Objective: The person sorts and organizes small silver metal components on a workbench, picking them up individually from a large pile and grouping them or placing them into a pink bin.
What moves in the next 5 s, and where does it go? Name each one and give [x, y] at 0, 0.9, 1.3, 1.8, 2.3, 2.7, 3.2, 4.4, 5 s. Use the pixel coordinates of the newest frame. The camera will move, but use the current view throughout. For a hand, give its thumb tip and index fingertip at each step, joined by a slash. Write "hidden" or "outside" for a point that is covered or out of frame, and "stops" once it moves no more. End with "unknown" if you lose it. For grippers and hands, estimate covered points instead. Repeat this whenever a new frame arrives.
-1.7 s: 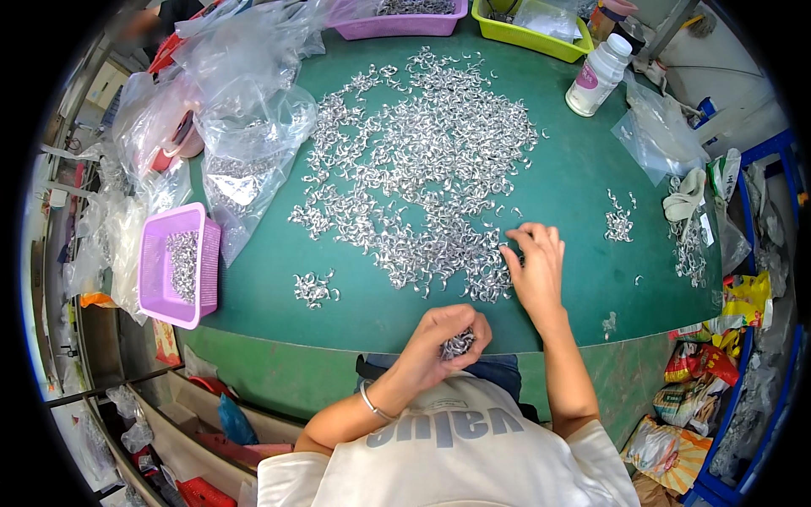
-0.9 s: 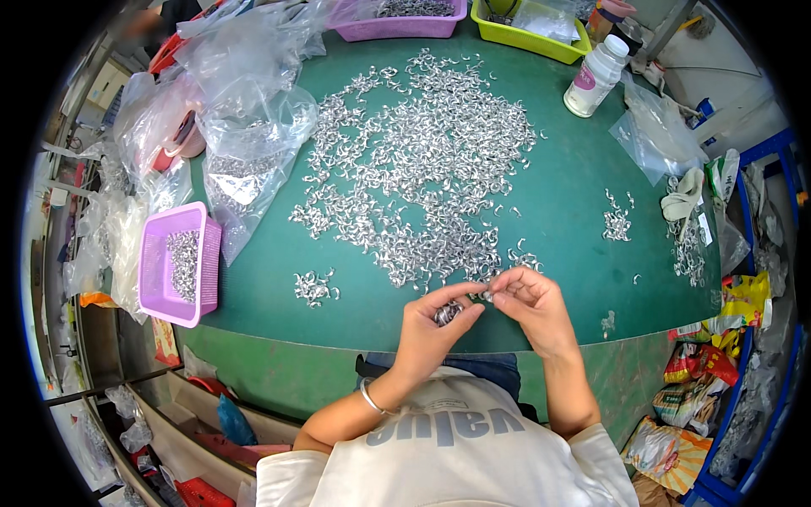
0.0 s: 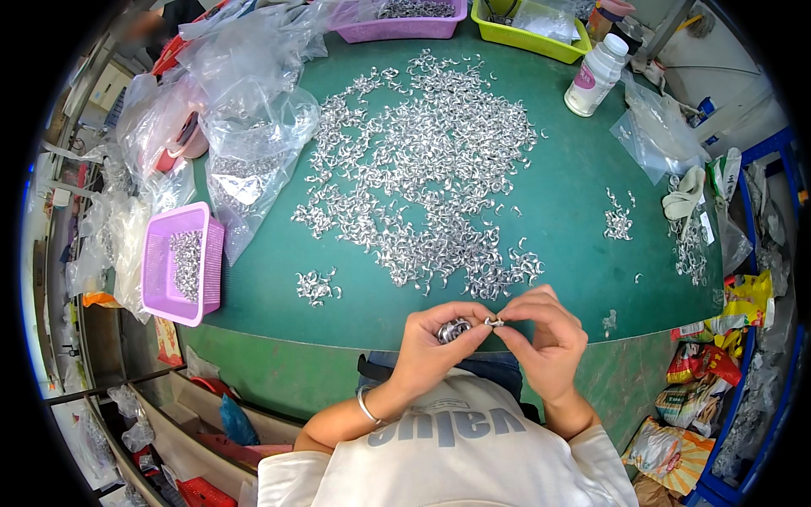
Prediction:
handful of small silver metal parts: [452, 330] [454, 326] [355, 305] [332, 316] [434, 317] hidden hidden [358, 272] [357, 205]
small curved silver metal part: [494, 322] [493, 317] [377, 285] [339, 290] hidden hidden hidden hidden hidden
left hand: [485, 326]/[490, 318] [481, 323]/[484, 317] [377, 290]/[379, 287] [326, 288]/[337, 285] [413, 286]/[442, 270] [448, 295]/[470, 278] [444, 295]/[473, 283] [336, 246]/[353, 217] [349, 185]/[358, 178]
right hand: [496, 327]/[507, 312] [495, 323]/[503, 309] [498, 314]/[497, 308] [488, 318]/[482, 313] [470, 297]/[460, 263] [443, 301]/[443, 262] [410, 325]/[395, 305] [493, 303]/[510, 272] [489, 305]/[499, 278]

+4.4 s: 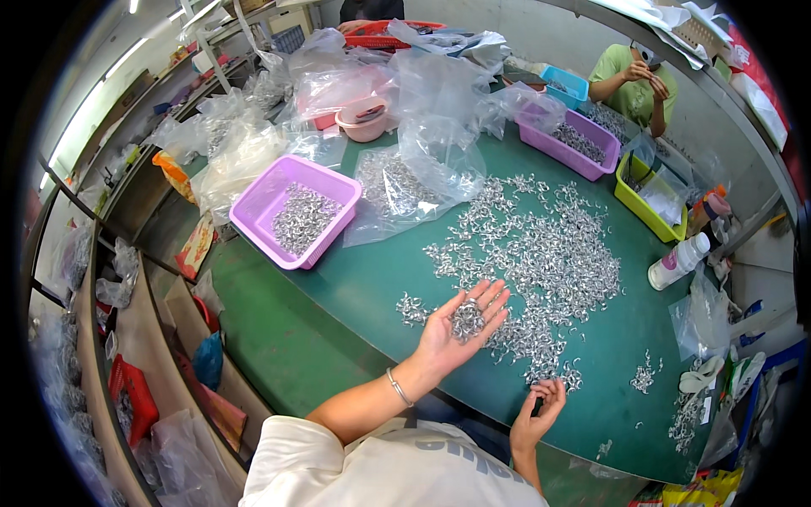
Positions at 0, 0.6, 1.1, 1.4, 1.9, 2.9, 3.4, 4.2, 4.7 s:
handful of small silver metal parts: [466, 319] [477, 271] [449, 145] [430, 165] hidden hidden hidden hidden hidden
left hand: [463, 291]/[486, 280] [480, 253]/[489, 252] [450, 131]/[453, 133] [432, 145]/[428, 149] [427, 156]/[431, 148] [513, 351]/[528, 327] [499, 357]/[520, 330] [518, 400]/[531, 377] [519, 394]/[525, 385]
right hand: [534, 394]/[558, 377] [529, 395]/[547, 378] [527, 397]/[539, 381] [524, 398]/[533, 385] [520, 396]/[525, 385] [509, 390]/[531, 372] [531, 364]/[537, 356] [534, 380]/[536, 377] [529, 397]/[534, 387]

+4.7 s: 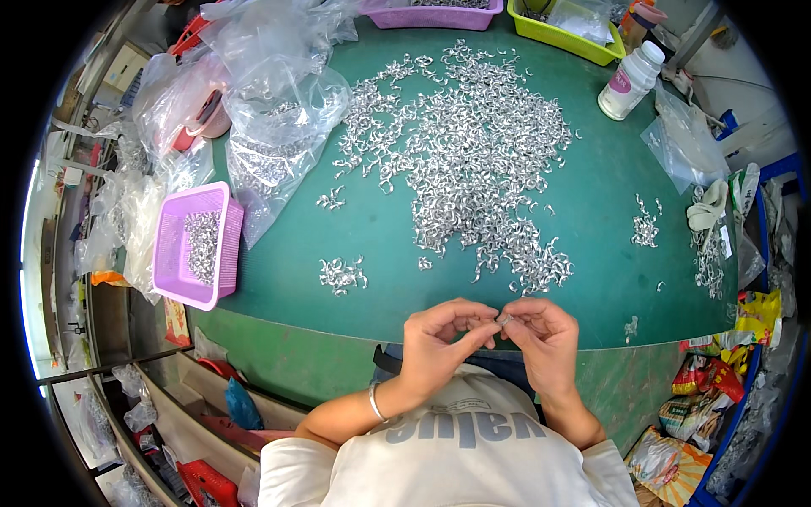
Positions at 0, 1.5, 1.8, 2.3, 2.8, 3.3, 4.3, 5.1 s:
small curved silver metal part: [502, 321] [471, 309] hidden hidden hidden hidden hidden hidden
small curved silver metal part: hidden hidden [534, 256] [531, 268] [513, 313] [515, 332] [489, 302] hidden
left hand: [491, 327]/[494, 313] [465, 306]/[477, 296] [468, 305]/[477, 292] [485, 303]/[494, 293] [500, 323]/[506, 310] [499, 341]/[508, 325] [480, 297]/[486, 295] [493, 200]/[509, 191]
right hand: [507, 323]/[508, 308] [528, 268]/[532, 255] [537, 264]/[538, 251] [535, 277]/[539, 260] [519, 320]/[527, 299] [513, 338]/[523, 326] [505, 315]/[508, 301] [506, 297]/[511, 277]

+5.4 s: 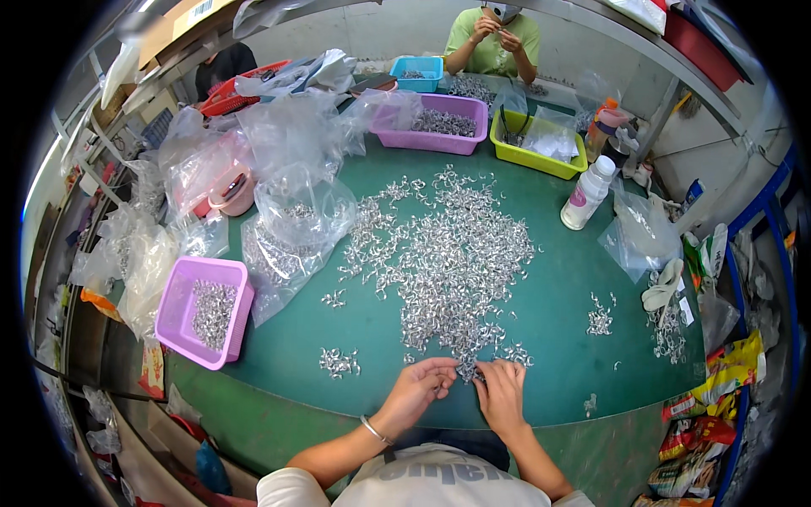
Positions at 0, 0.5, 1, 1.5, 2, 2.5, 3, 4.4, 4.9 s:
small curved silver metal part: hidden [481, 383] [480, 396] [487, 402] [487, 409] [452, 396] hidden hidden hidden
left hand: [445, 376]/[456, 362] [461, 395]/[465, 377] [472, 402]/[478, 390] [473, 406]/[480, 397] [476, 417]/[481, 408] [447, 386]/[453, 396] [448, 384]/[449, 400] [479, 400]/[480, 390] [479, 407]/[481, 397]
right hand: [477, 381]/[477, 373] [488, 385]/[490, 370] [488, 400]/[485, 388] [485, 406]/[489, 397] [492, 410]/[488, 408] [519, 376]/[522, 369] [500, 379]/[501, 371] [490, 401]/[494, 386] [492, 407]/[500, 395]

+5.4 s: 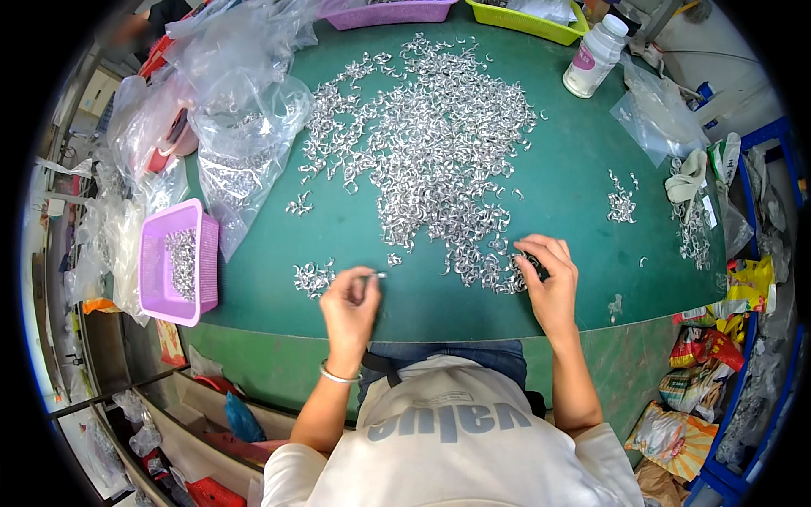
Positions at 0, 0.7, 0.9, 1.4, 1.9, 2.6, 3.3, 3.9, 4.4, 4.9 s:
small curved silver metal part: hidden hidden hidden [501, 237] [483, 274] [491, 304] [336, 273] hidden hidden hidden
small curved silver metal part: hidden hidden hidden hidden hidden hidden hidden [509, 262] [484, 299] [494, 310]
left hand: [375, 281]/[372, 276] [430, 296]/[426, 284] [434, 299]/[431, 287] [442, 302]/[440, 288] [475, 284]/[475, 266] [480, 312]/[482, 301] [341, 278]/[334, 267] [447, 299]/[448, 280] [475, 305]/[477, 295] [478, 323]/[479, 310]
right hand: [519, 260]/[519, 244] [510, 253]/[518, 241] [499, 247]/[508, 239] [510, 245]/[512, 238] [490, 277]/[494, 266] [495, 308]/[507, 298] [512, 269]/[510, 251] [515, 261]/[511, 251] [490, 302]/[486, 287] [503, 308]/[493, 298]

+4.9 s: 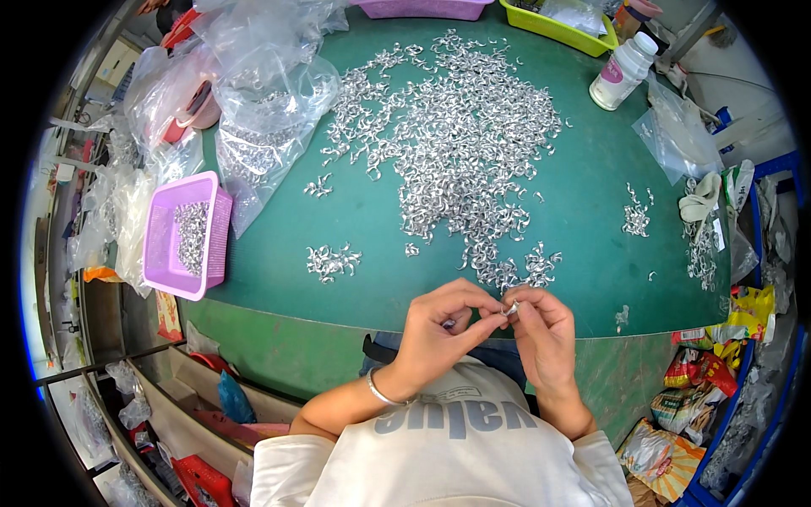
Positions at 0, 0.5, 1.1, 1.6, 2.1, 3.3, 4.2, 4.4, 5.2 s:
small curved silver metal part: [511, 309] [510, 315] [484, 320] hidden hidden hidden hidden hidden hidden
small curved silver metal part: hidden hidden hidden hidden hidden hidden [550, 254] [528, 297] [512, 323]
left hand: [494, 321]/[497, 307] [498, 332]/[503, 315] [476, 308]/[480, 321] [454, 295]/[452, 312] [467, 297]/[479, 293] [501, 295]/[505, 273] [484, 282]/[494, 268] [507, 314]/[509, 294] [499, 329]/[502, 322]
right hand: [520, 307]/[511, 297] [512, 316]/[507, 307] [507, 312]/[507, 310] [522, 266]/[525, 258] [499, 262]/[499, 247] [534, 298]/[545, 270] [549, 262]/[554, 253] [531, 298]/[534, 292] [510, 326]/[516, 315]

